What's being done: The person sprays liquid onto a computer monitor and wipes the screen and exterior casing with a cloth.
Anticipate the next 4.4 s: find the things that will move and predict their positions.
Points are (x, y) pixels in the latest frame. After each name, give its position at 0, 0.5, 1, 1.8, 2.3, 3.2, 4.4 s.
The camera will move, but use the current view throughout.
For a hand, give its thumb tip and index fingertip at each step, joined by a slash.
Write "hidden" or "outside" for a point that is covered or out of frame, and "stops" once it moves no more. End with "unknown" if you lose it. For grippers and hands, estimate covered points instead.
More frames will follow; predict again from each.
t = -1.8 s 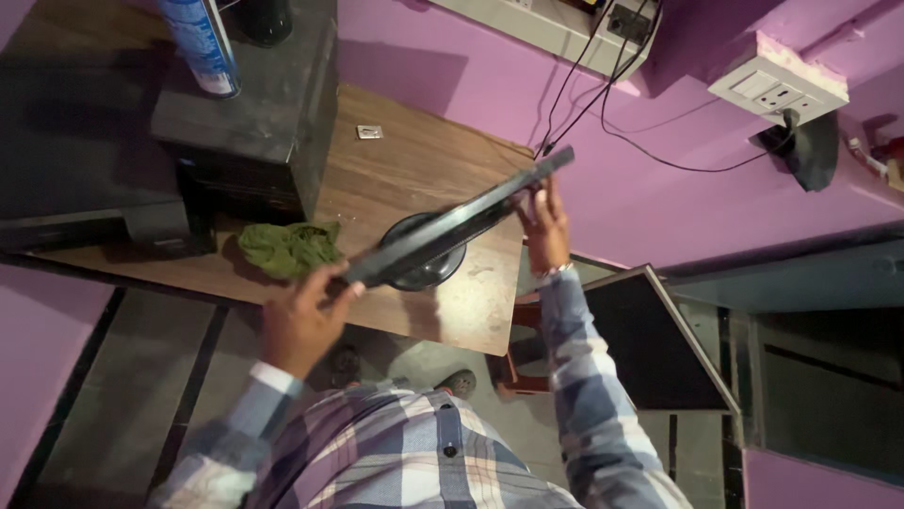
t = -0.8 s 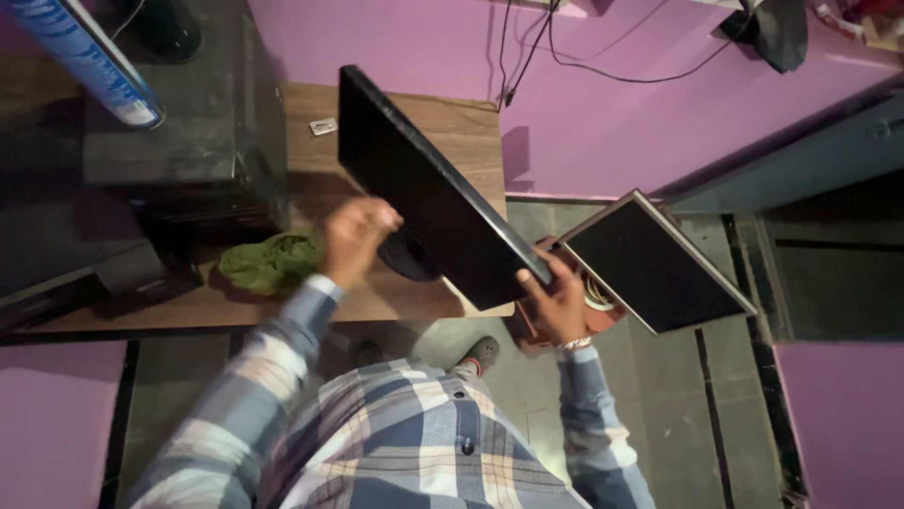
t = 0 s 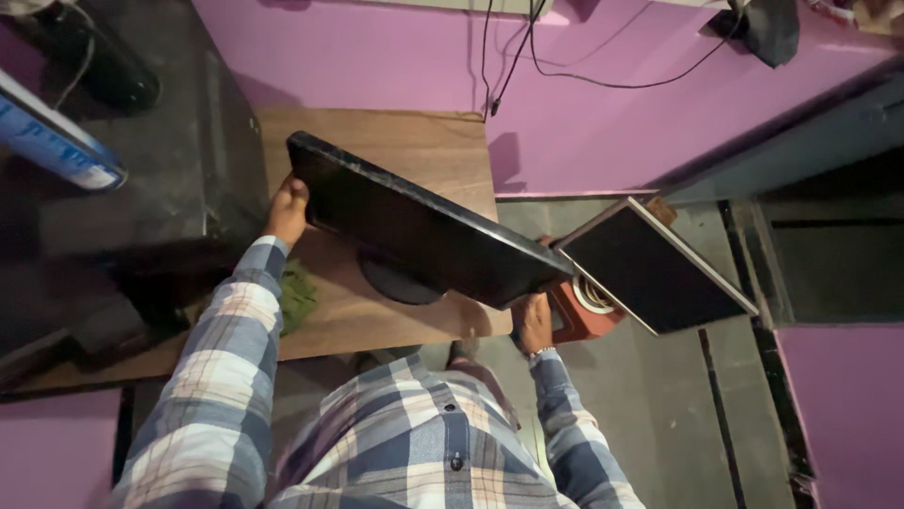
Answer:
black LG monitor: (421, 229) (434, 191) (423, 184) (397, 217) (390, 218) (387, 219) (404, 221)
green cloth: (295, 297) (295, 297) (295, 297) (295, 297) (295, 297) (295, 297) (330, 382)
left hand: (301, 176)/(307, 165) (305, 164)/(311, 177) (277, 180)/(288, 201) (283, 207)/(284, 218) (288, 202)/(287, 222) (282, 217)/(275, 214) (304, 323)/(303, 320)
right hand: (534, 286)/(521, 289) (562, 200)/(546, 204) (562, 159)/(555, 175) (500, 193)/(497, 201) (483, 192)/(489, 200) (478, 201)/(484, 206) (539, 312)/(559, 288)

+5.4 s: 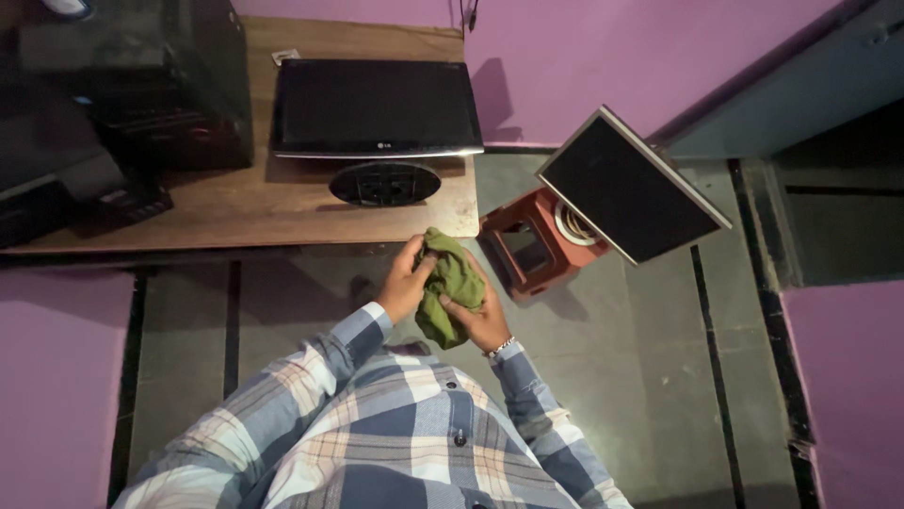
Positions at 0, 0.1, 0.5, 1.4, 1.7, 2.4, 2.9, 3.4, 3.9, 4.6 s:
black LG monitor: (376, 109) (376, 109) (376, 109) (382, 90) (376, 89) (376, 89) (376, 99) stops
green cloth: (448, 287) (451, 275) (454, 210) (408, 124) (401, 130) (409, 144) (366, 138) (387, 143) (410, 162) (363, 137)
left hand: (433, 257)/(434, 235) (428, 252)/(429, 227) (367, 162)/(369, 136) (376, 167)/(379, 169) (367, 165)/(372, 166) (367, 163)/(372, 156) (338, 186)/(347, 173) stops
right hand: (443, 299)/(462, 249) (449, 284)/(468, 241) (462, 221)/(475, 200) (411, 165)/(415, 139) (413, 171)/(413, 140) (428, 171)/(424, 147) (389, 166)/(383, 145) (408, 176)/(403, 147) (423, 176)/(423, 154) (386, 165)/(386, 141)

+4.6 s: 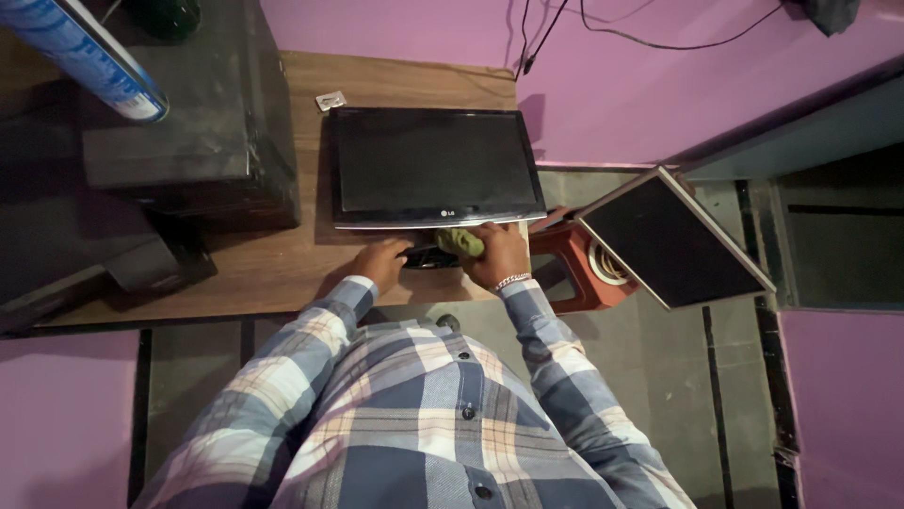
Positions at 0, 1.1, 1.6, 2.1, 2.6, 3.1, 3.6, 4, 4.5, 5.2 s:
green cloth: (459, 243) (525, 242) (519, 188) (510, 157) (430, 150) (496, 150) (455, 177) (419, 196) (449, 195) (400, 203)
left hand: (405, 257)/(410, 245) (416, 260)/(425, 247) (467, 260)/(472, 233) (461, 248)/(459, 247) (459, 254)/(462, 251) (456, 249)/(464, 236) (446, 264)/(451, 249) (426, 261)/(436, 250) (421, 266)/(421, 257) (410, 264)/(410, 261)
right hand: (466, 256)/(466, 230) (529, 238)/(538, 219) (514, 202)/(538, 166) (510, 165)/(523, 131) (435, 159)/(435, 126) (497, 162)/(504, 128) (477, 200)/(461, 167) (449, 218)/(426, 188) (462, 218)/(452, 187) (421, 229)/(401, 197)

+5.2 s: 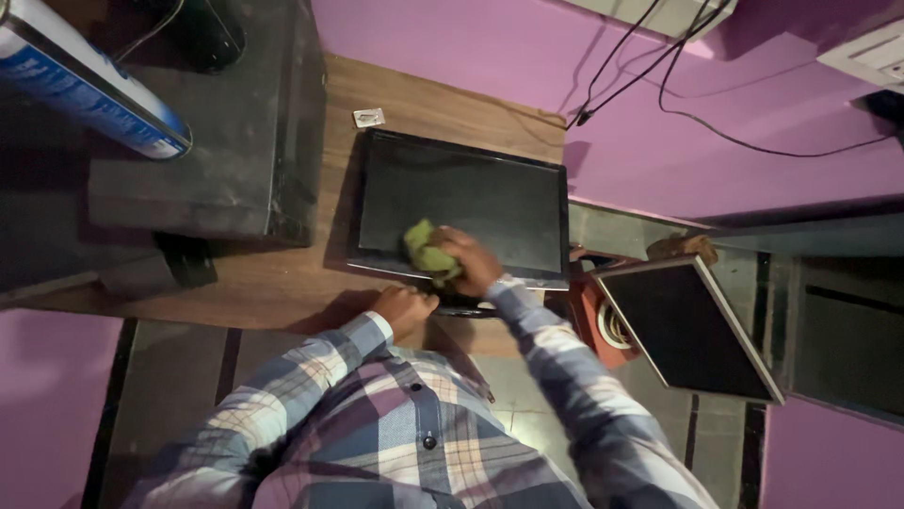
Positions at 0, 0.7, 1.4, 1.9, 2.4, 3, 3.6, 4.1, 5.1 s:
green cloth: (428, 250) (487, 249) (372, 139) (541, 185) (452, 241) (509, 242) (434, 213) (552, 222) (596, 241)
left hand: (424, 308)/(425, 305) (429, 308)/(421, 300) (356, 229)/(343, 220) (360, 225)/(345, 214) (448, 257)/(438, 216) (512, 271)/(521, 228) (444, 245)/(440, 202) (525, 245)/(523, 212) (441, 265)/(445, 252)
right hand: (443, 280)/(430, 245) (490, 259)/(490, 237) (383, 152)/(367, 123) (535, 198)/(549, 169) (457, 254)/(468, 212) outside outside/(799, 482) (608, 341)/(681, 261) (583, 279)/(602, 258)

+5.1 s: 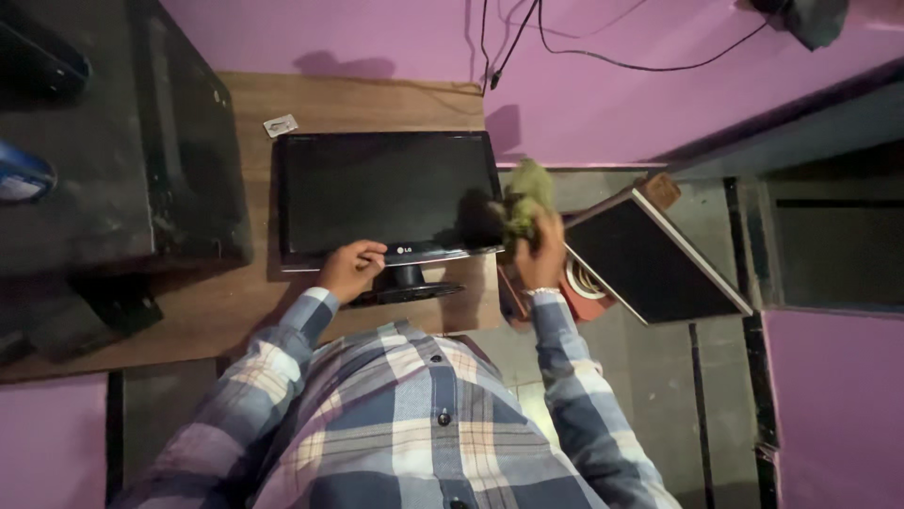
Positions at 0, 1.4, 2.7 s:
green cloth: (525, 202) (428, 200) (440, 198)
left hand: (382, 263)/(385, 250) (367, 255)/(369, 237) (396, 220)/(399, 225)
right hand: (519, 241)/(530, 215) (436, 250)/(454, 205) (466, 238)/(502, 214)

